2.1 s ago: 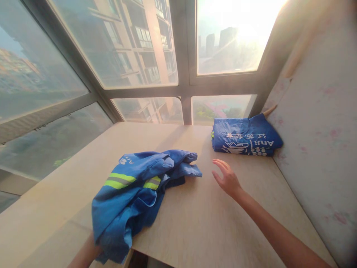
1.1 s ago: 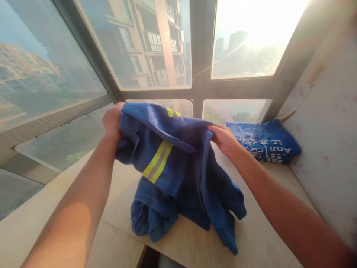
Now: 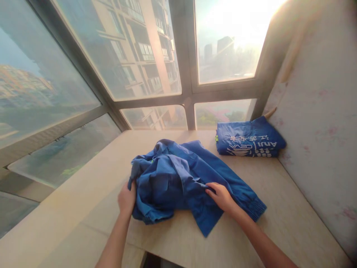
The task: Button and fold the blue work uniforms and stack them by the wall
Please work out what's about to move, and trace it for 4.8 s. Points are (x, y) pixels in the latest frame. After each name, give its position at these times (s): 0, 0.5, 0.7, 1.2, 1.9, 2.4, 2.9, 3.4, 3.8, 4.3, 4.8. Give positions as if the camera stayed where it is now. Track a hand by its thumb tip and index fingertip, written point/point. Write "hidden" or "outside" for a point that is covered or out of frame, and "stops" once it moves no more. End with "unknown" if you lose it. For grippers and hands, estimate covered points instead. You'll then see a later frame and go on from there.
left hand: (134, 182)/(135, 185) (177, 223)/(176, 207) (181, 214)/(184, 198) (180, 218)/(190, 205) (193, 206)/(197, 202) (192, 207)/(198, 203) (191, 208)/(197, 205) (185, 199)/(189, 192) (190, 191)/(188, 186) (193, 195)/(191, 186) (189, 191)/(191, 189)
right hand: (206, 189)/(202, 187) (200, 217)/(195, 213) (201, 203)/(199, 211) (208, 200)/(205, 201) (200, 205)/(196, 202) (200, 202)/(196, 204) (205, 193)/(200, 195) (197, 192)/(190, 184) (195, 186)/(191, 187) stops

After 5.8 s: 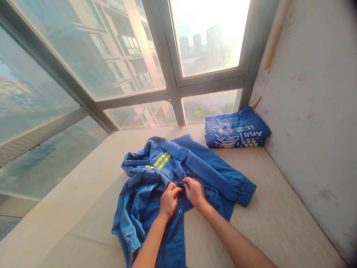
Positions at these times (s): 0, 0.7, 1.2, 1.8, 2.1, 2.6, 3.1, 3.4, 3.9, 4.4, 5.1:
left hand: (178, 193)/(184, 193) (163, 192)/(167, 187) (168, 184)/(168, 182) (166, 182)/(171, 182) (167, 182)/(172, 183) (168, 183)/(172, 184) (169, 184)/(172, 187) (170, 186)/(174, 187) (158, 189)/(164, 185) (168, 174)/(169, 170) (169, 173)/(171, 173)
right hand: (186, 184)/(183, 183) (181, 183)/(173, 179) (173, 180)/(171, 180) (174, 180)/(173, 183) (174, 180)/(173, 183) (174, 180)/(172, 182) (174, 181)/(172, 183) (175, 179)/(172, 180) (187, 164)/(184, 163) (171, 170)/(171, 171) (173, 171)/(172, 171)

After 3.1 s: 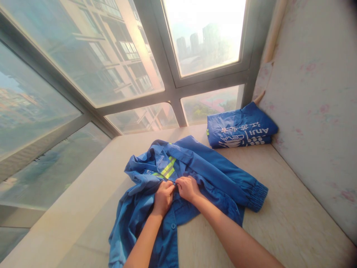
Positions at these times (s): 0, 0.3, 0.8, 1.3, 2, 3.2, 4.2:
light blue work jacket with reflective stripes: (173, 188) (173, 189) (168, 193) (155, 199) (168, 190) (167, 190) (171, 189)
left hand: (174, 189)/(177, 191) (174, 191)/(179, 192) (162, 194)/(168, 190) (172, 178)/(172, 173) (173, 177)/(175, 176) (173, 175)/(175, 176) (176, 178)/(179, 177)
right hand: (179, 185)/(177, 187) (179, 183)/(176, 184) (191, 167)/(188, 166) (175, 174)/(174, 175) (177, 174)/(176, 174) (178, 173)/(175, 173) (180, 170)/(178, 168)

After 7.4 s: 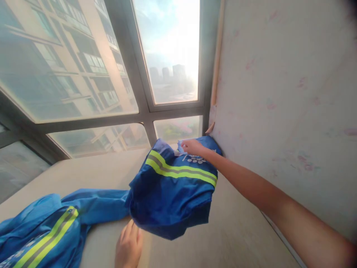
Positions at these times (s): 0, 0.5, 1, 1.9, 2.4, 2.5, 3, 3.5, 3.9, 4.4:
dark blue work jacket with reflective stripes: (174, 190) (178, 224) (182, 220) (187, 218) (178, 226) (178, 224) (176, 214) (180, 217) (183, 216) (164, 189)
left hand: (138, 232)/(142, 225) (135, 239)/(138, 225) (130, 242)/(134, 229) (132, 235)/(126, 230) outside/(117, 262) (131, 256)/(126, 252) (84, 253)/(87, 251) (158, 215)/(156, 201) (162, 205)/(166, 203) unknown
right hand: (183, 149)/(182, 150) (190, 230)/(180, 211) (201, 163)/(201, 162) (161, 241)/(159, 227) (184, 216)/(176, 208) (189, 211)/(185, 203) (217, 201)/(213, 207) (199, 210)/(195, 201) (205, 220)/(203, 225) (220, 155)/(217, 157)

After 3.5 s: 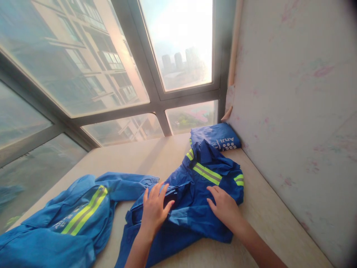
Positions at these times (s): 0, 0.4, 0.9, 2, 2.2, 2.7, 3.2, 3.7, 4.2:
dark blue work jacket with reflective stripes: (190, 205) (193, 204) (174, 176) (185, 185) stops
left hand: (170, 199)/(168, 186) (174, 190)/(178, 189) unknown
right hand: (211, 198)/(207, 189) (217, 209)/(215, 212) (236, 143)/(232, 145) (242, 198)/(242, 189) (196, 219)/(191, 214) (185, 229)/(182, 223) (187, 219)/(185, 224) (187, 210)/(185, 216) (187, 210)/(184, 214)

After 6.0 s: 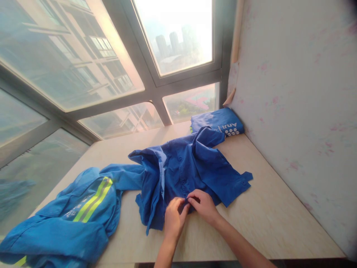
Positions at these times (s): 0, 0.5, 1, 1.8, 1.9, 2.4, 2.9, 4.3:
dark blue work jacket with reflective stripes: (186, 172) (186, 173) (186, 173) (188, 177) stops
left hand: (187, 204)/(187, 203) (184, 205)/(188, 203) (183, 209)/(189, 207) (182, 189)/(184, 185) (183, 189)/(184, 184) (182, 189)/(185, 185) (185, 190)/(187, 188) (184, 190)/(189, 188)
right hand: (190, 199)/(187, 201) (190, 201)/(188, 203) (192, 194)/(189, 197) (188, 187)/(184, 185) (190, 184)/(186, 184) (191, 191)/(188, 194) (190, 189)/(188, 190) (187, 189)/(184, 187)

